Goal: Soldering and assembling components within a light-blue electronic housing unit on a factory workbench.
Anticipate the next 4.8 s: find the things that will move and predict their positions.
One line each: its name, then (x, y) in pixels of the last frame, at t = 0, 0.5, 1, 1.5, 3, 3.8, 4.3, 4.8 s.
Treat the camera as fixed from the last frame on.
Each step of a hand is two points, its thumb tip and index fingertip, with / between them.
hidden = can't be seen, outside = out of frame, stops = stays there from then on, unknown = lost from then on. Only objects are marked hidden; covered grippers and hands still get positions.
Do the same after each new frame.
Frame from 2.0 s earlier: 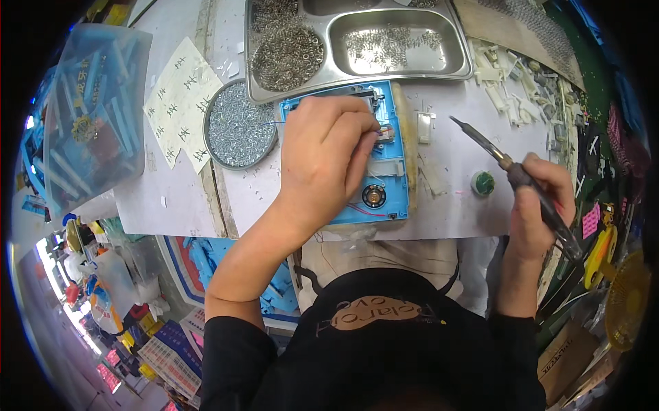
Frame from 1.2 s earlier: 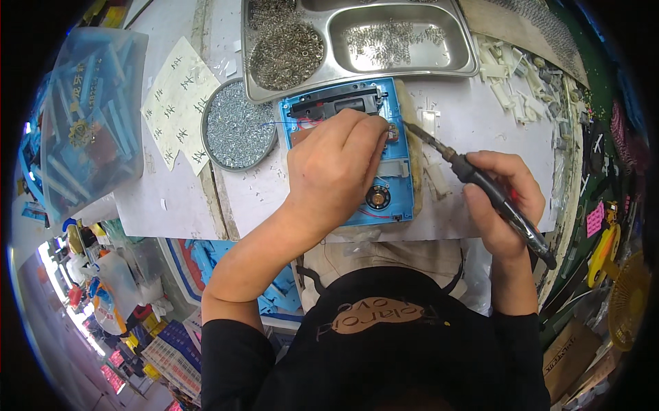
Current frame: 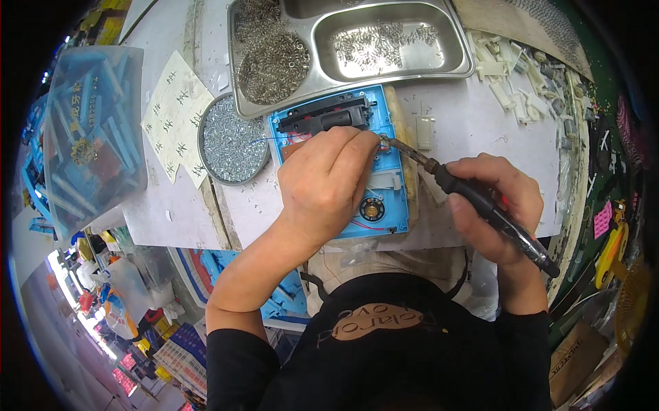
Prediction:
black soldering iron: (471, 193) (472, 193) (485, 194) (488, 195) (473, 199) (480, 199) stops
right hand: (450, 201)/(454, 167) (451, 198)/(455, 166) (464, 198)/(471, 162) (471, 201)/(479, 165) (451, 201)/(457, 172) (462, 206)/(470, 174) (462, 202)/(473, 172) unknown

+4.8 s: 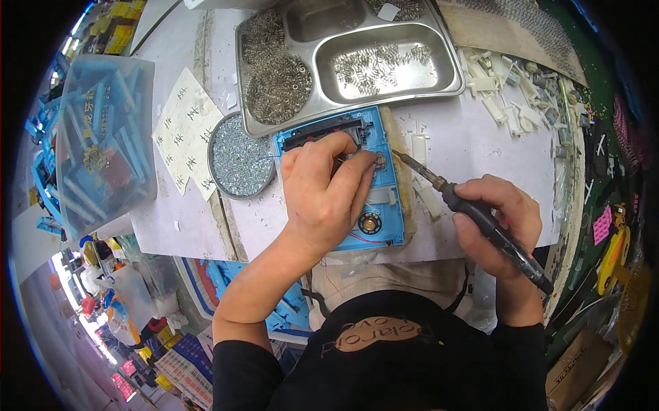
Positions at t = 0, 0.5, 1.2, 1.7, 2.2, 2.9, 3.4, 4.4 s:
black soldering iron: (472, 211) (471, 211) (479, 206) (476, 209) (467, 217) stops
thin yellow wire: (341, 158) (338, 158) (369, 152) stops
left hand: (364, 168)/(368, 155) (355, 170)/(363, 156) (350, 187)/(351, 181) (363, 177)/(365, 171) (369, 175)/(368, 172) (367, 174)/(372, 167) stops

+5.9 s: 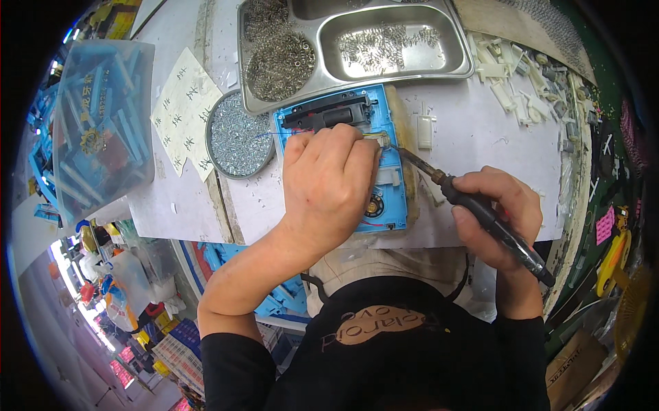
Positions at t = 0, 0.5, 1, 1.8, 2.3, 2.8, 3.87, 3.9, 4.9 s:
black soldering iron: (472, 203) (470, 203) (474, 202) (489, 196) (481, 193) (484, 195) (419, 196) (418, 196) (413, 200)
thin blue wire: (273, 133) (273, 133) (273, 133) hidden hidden hidden (330, 134) stops
right hand: (453, 210)/(461, 181) (452, 210)/(460, 182) (458, 209)/(464, 181) (476, 202)/(485, 169) (467, 199)/(474, 167) (470, 200)/(478, 168) (405, 196)/(401, 167) (404, 196)/(399, 167) (406, 199)/(389, 185)

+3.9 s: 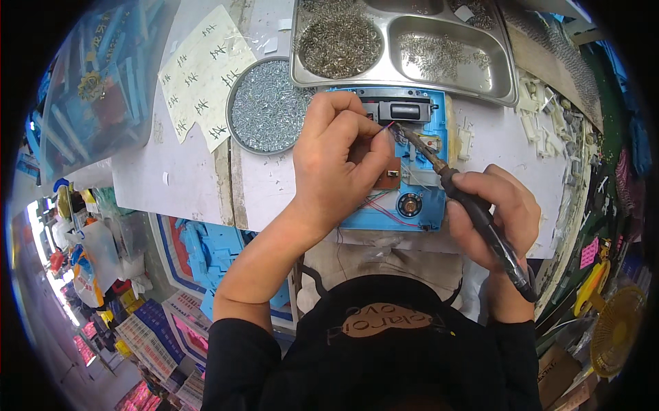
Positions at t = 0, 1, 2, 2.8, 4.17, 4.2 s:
black soldering iron: (468, 202) (461, 206) (434, 158) (432, 154) (468, 207) (466, 206)
thin blue wire: (387, 126) (388, 126) (391, 141) hidden hidden hidden
left hand: (380, 133)/(373, 131) (380, 132)/(373, 129) (378, 146)/(379, 133) (383, 133)/(376, 132) stops
right hand: (450, 200)/(460, 173) (448, 204)/(448, 188) (406, 176)/(417, 131) (407, 164)/(416, 125) (456, 205)/(459, 181) (455, 204)/(457, 180)

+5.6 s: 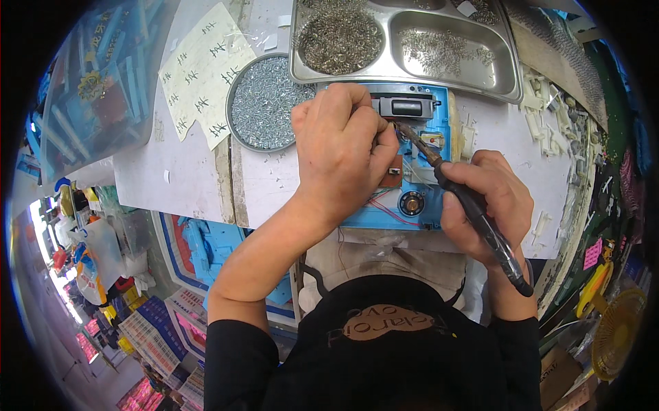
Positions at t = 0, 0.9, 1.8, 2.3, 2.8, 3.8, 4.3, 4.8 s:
black soldering iron: (463, 197) (476, 200) (473, 200) (466, 193) (468, 196) (475, 200) (480, 200) (495, 208)
left hand: (382, 133)/(377, 130) (382, 133)/(377, 131) (380, 131)/(377, 129) (384, 133)/(377, 131) (384, 133)/(377, 131) (381, 132)/(378, 130) (379, 135)/(374, 134) (372, 134)/(365, 122)
right hand: (449, 193)/(449, 168) (462, 199)/(466, 172) (458, 199)/(464, 172) (451, 190)/(454, 165) (453, 196)/(456, 170) (459, 198)/(467, 173) (463, 197)/(471, 174) (480, 203)/(491, 178)

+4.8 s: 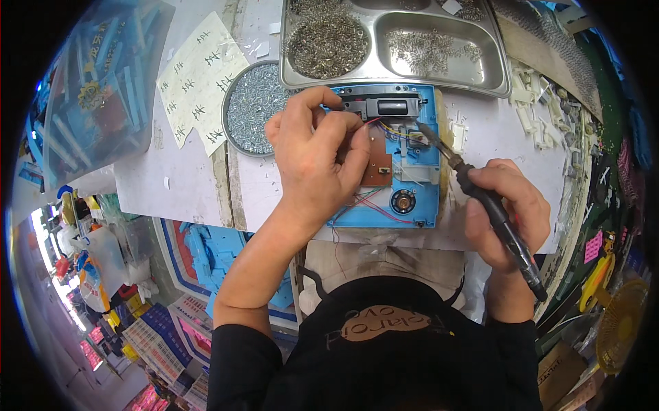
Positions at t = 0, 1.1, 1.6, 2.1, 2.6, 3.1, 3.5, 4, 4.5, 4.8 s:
black soldering iron: (484, 201) (499, 182) (491, 234) (478, 232) (497, 234) (500, 233) (500, 230) (500, 231) (499, 231) (491, 235)
thin red wire: (373, 121) (355, 124) stops
left hand: (360, 135)/(353, 124) (393, 170)/(399, 158) (389, 189)/(396, 182) (389, 188)/(396, 181) (392, 191)/(397, 183) (384, 192)/(400, 182) stops
right hand: (470, 197)/(478, 172) (475, 193)/(493, 156) (484, 240)/(493, 222) (466, 234)/(473, 218) (489, 237)/(499, 220) (492, 236)/(503, 219) (491, 233)/(502, 216) (489, 231)/(500, 213) (490, 232)/(501, 213) (480, 237)/(491, 221)

